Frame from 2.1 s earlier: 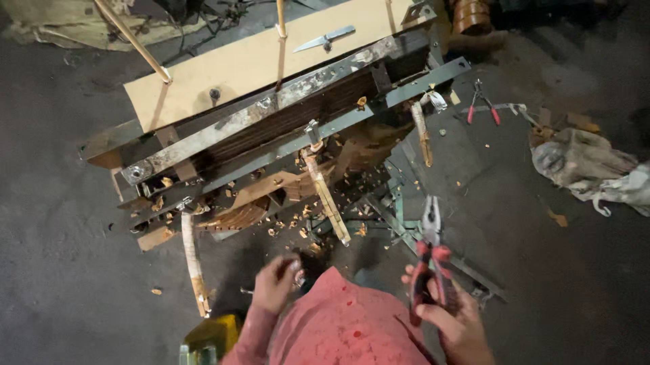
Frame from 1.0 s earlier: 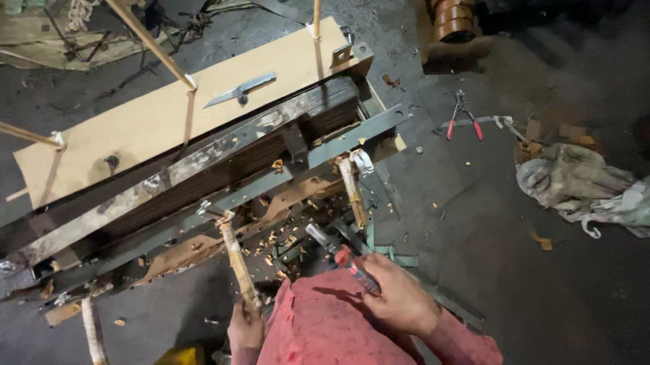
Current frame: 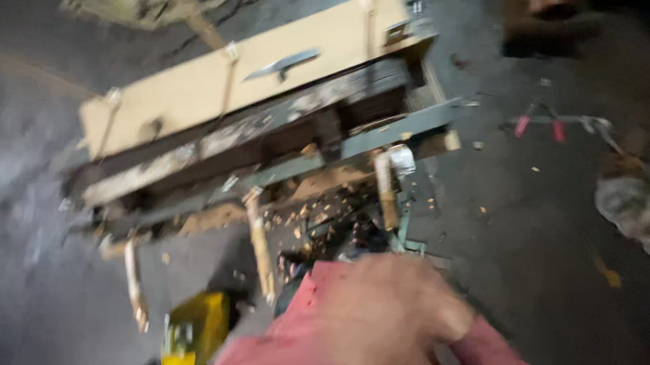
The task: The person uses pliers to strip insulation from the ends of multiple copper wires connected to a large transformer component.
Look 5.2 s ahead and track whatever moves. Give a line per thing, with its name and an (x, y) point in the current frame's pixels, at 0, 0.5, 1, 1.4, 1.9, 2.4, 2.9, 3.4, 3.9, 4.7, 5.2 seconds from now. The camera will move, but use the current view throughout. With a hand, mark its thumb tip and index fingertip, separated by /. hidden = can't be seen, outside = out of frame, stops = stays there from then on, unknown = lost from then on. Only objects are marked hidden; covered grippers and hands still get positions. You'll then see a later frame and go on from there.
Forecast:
red and black combination pliers: (359, 268) (331, 270) (292, 288) (300, 246) (249, 196) (249, 199) (245, 198) (234, 197) stops
bare silver wire strip ends: (236, 187) (236, 187) (236, 187) (236, 187) (236, 187) (202, 175) (206, 173) (196, 174) stops
left hand: (354, 321)/(353, 269) (246, 360)/(242, 315) outside/(225, 328) (230, 291)/(230, 269) (208, 186)/(200, 172) (226, 196)/(213, 170) (234, 194)/(232, 184) (237, 192)/(240, 187) (239, 188)/(244, 183) (236, 187)/(241, 183) (240, 191)/(247, 187)
right hand: (393, 309)/(388, 290) (350, 302)/(344, 273) (293, 315)/(295, 292) (316, 285)/(317, 274) (275, 229)/(255, 210) (268, 236)/(248, 216) (277, 228)/(263, 215) (265, 229)/(260, 216) (268, 228)/(257, 217) (265, 229)/(239, 214) (267, 235)/(251, 220)

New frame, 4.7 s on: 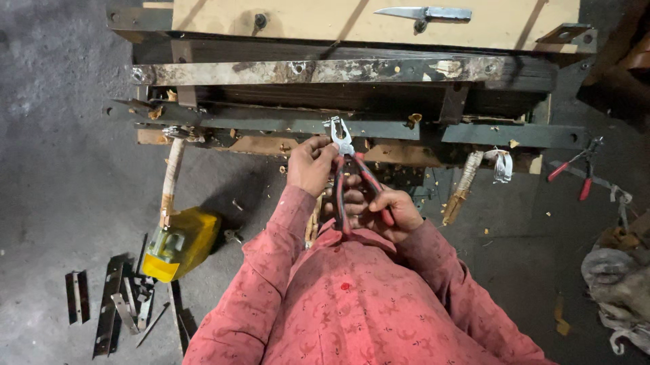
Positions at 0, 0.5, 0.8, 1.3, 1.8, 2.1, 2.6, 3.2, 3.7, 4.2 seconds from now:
red and black combination pliers: (349, 162) (348, 165) (350, 176) (352, 183) (351, 176) (352, 173) (352, 170) (354, 166) stops
bare silver wire strip ends: (334, 128) (331, 126) (333, 126) (343, 124) (343, 129) (334, 129) (322, 130) (325, 125) (318, 128) (318, 124)
left hand: (335, 147)/(335, 143) (334, 151)/(338, 149) (337, 164)/(340, 162) (336, 173)/(340, 169) (337, 168)/(338, 164) (341, 166)/(342, 159) (342, 163)/(340, 153) (350, 171)/(340, 160) stops
right hand: (376, 209)/(345, 181) (372, 215)/(357, 192) (376, 231)/(360, 202) (382, 234)/(347, 193) (378, 227)/(361, 202) (374, 221)/(356, 185) (374, 204)/(364, 194) (371, 201)/(362, 190) (377, 194)/(367, 191) (371, 198)/(364, 187)

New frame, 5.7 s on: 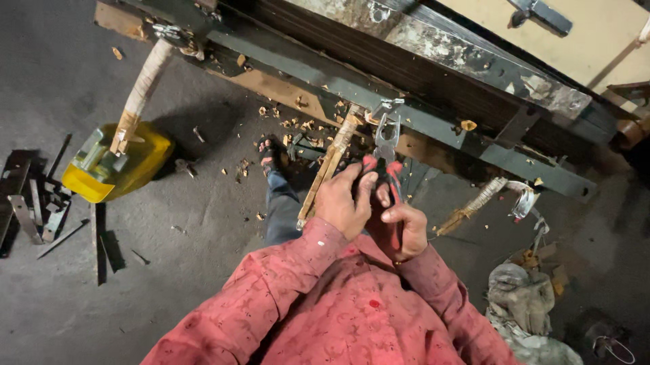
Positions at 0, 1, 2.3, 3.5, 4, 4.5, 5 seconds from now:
red and black combination pliers: (382, 167) (382, 167) (381, 166) (384, 167) (382, 169) (370, 174) (367, 175)
left hand: (371, 175)/(366, 171) (376, 172)/(364, 165) (377, 170)/(372, 164) (382, 179)/(398, 175) (391, 196)/(376, 187) (368, 192)/(367, 194) (364, 194)/(353, 193)
right hand: (388, 216)/(385, 201) (379, 216)/(380, 199) (412, 181)/(396, 200) (405, 190)/(391, 204) (388, 189)/(381, 208) (396, 189)/(381, 206) (385, 195)/(370, 210)

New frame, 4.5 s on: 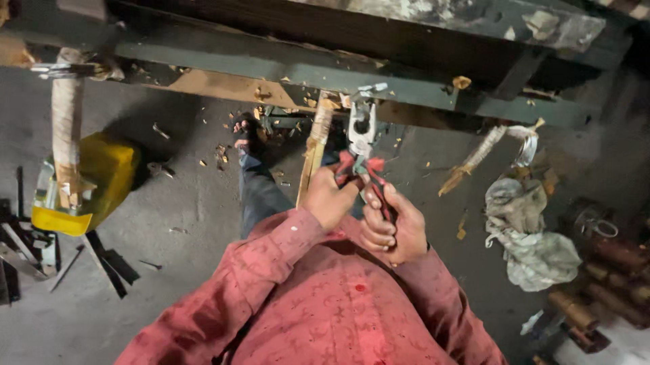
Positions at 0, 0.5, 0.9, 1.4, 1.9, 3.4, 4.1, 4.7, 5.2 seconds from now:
red and black combination pliers: (361, 164) (357, 166) (361, 162) (366, 165) (351, 196) (338, 200) (366, 178) (364, 169) (377, 155)
bare silver wire strip ends: (364, 96) (366, 101) (366, 99) (374, 94) (359, 129) (362, 119) (369, 119) (350, 110) (346, 108)
left hand: (361, 181)/(360, 182) (358, 180)/(346, 180) (362, 173)/(359, 172) (368, 176)/(365, 170) (376, 202)/(375, 201) (358, 208)/(342, 203) (331, 133)/(338, 139) (325, 119)/(324, 124) (326, 128)/(327, 133)
right hand: (392, 182)/(379, 204) (381, 196)/(368, 213) (380, 196)/(369, 213) (375, 201)/(365, 217) (343, 232)/(345, 242) (331, 249)/(343, 209) (355, 231)/(352, 220) (378, 223)/(372, 208) (408, 196)/(400, 178)

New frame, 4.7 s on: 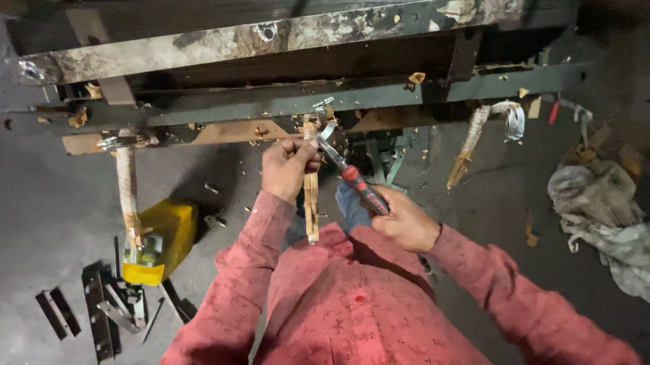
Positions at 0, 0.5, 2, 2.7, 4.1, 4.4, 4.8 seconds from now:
red and black combination pliers: (351, 175) (369, 164) (370, 178) (379, 167) (369, 159) (370, 167) (377, 164)
bare silver wire strip ends: (328, 130) (331, 131) (338, 137) (336, 137) (340, 127) (349, 127) (346, 133)
left hand: (312, 143)/(313, 148) (320, 152)/(323, 156) (346, 114)/(347, 127) (336, 112)/(342, 127) (341, 139)/(342, 147) (346, 138)/(339, 144) (333, 141)/(338, 157)
right hand: (375, 222)/(368, 210) (407, 195)/(397, 180) (396, 219)/(384, 207) (421, 193)/(393, 169) (390, 209)/(389, 198) (382, 217)/(374, 203) (390, 215)/(386, 200)

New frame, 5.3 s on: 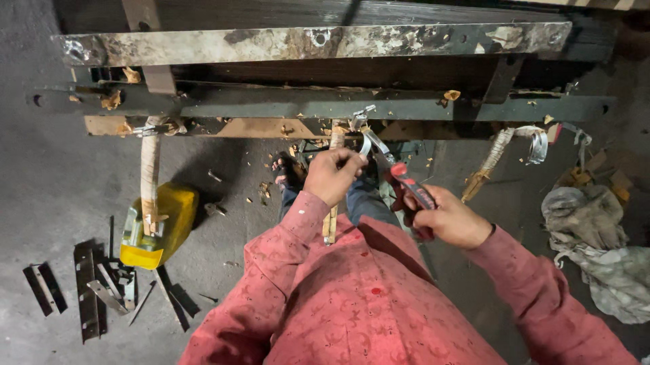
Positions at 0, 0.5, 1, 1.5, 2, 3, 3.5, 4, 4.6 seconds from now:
red and black combination pliers: (398, 171) (396, 177) (381, 194) (384, 190) (382, 196) (377, 206) (392, 199) (378, 164) (369, 149)
bare silver wire strip ends: (366, 144) (369, 145) (363, 148) (363, 148) (354, 148) (359, 158) (361, 146) (351, 129) (340, 126)
left hand: (361, 158)/(363, 165) (362, 158)/(362, 164) (347, 158)/(353, 171) (355, 163)/(356, 170) (332, 160)/(340, 168) (291, 195)/(300, 199) (343, 132)/(337, 114) (344, 116)/(338, 89) (329, 124)/(331, 100)
right hand: (417, 225)/(416, 210) (411, 226)/(396, 210) (385, 236)/(379, 216) (401, 237)/(394, 229) (396, 243)/(387, 213) (389, 252)/(383, 238) (395, 249)/(382, 223) (386, 218)/(368, 192) (408, 200)/(377, 177)

